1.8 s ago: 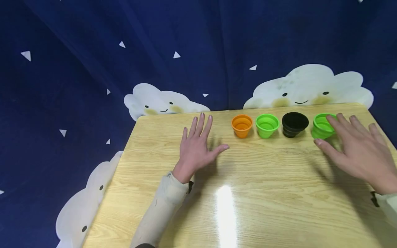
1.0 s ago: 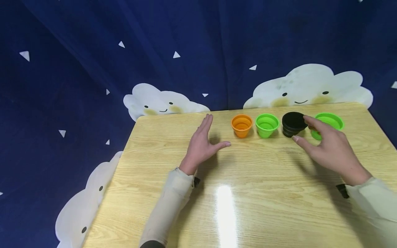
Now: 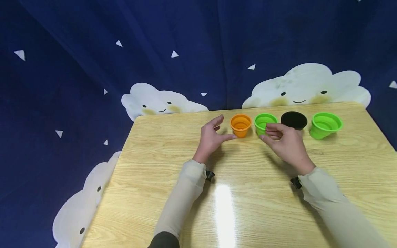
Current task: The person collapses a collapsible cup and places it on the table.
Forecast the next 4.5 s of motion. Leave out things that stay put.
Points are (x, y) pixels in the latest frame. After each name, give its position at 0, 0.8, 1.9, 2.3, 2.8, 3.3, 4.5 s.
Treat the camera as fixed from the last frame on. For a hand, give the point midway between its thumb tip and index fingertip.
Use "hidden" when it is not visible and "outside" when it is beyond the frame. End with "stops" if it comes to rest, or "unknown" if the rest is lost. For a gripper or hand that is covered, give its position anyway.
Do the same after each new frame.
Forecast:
right hand: (264, 132) (250, 129) (247, 125) (244, 125) (246, 125) (247, 124) (248, 127)

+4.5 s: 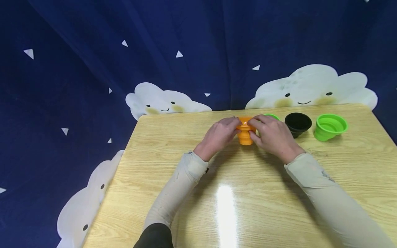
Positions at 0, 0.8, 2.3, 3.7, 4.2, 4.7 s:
orange collapsible cup: (246, 130) (247, 133) (246, 126) (245, 120) stops
right hand: (252, 128) (253, 124) (252, 118) (251, 124) (253, 120) (257, 120)

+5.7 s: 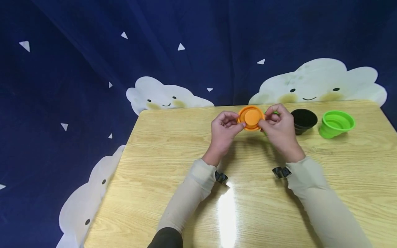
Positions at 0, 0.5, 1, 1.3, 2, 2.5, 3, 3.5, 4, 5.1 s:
left hand: (243, 121) (242, 122) (247, 118) (248, 118) (249, 117) (246, 117) (242, 113) (246, 115) (243, 113) (245, 117)
right hand: (263, 119) (262, 119) (260, 115) (259, 116) (258, 115) (259, 116) (255, 115) (264, 110) stops

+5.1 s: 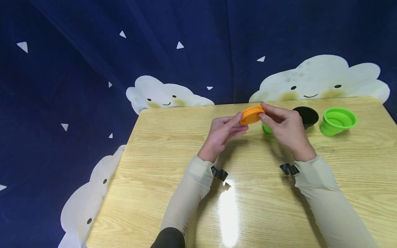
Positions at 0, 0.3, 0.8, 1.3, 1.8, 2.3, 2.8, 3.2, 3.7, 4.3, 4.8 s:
orange collapsible cup: (252, 115) (250, 118) (246, 119) (246, 123) (244, 124) (243, 129) (242, 128) (244, 127) (245, 127) (254, 129) (254, 129)
left hand: (245, 116) (244, 116) (244, 120) (244, 123) (241, 125) (240, 131) (241, 130) (242, 130) (243, 131) (250, 123) (263, 120)
right hand: (262, 109) (260, 111) (257, 117) (255, 121) (250, 126) (249, 134) (249, 135) (250, 135) (249, 134) (260, 129) (280, 124)

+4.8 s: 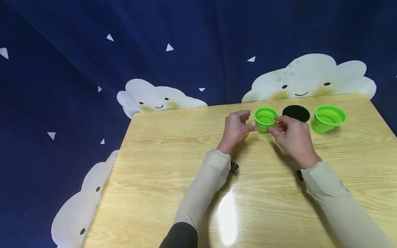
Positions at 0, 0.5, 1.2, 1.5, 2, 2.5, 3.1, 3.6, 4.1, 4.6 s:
small green collapsible cup: (265, 119) (266, 118) (264, 118) (262, 120) (262, 125) (264, 124) (263, 125) (263, 129) (264, 133) (267, 129)

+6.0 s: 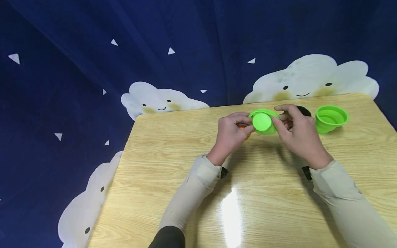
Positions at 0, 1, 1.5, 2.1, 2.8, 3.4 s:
right hand: (275, 115) (274, 124) (275, 123) (280, 119) (281, 121) (277, 119)

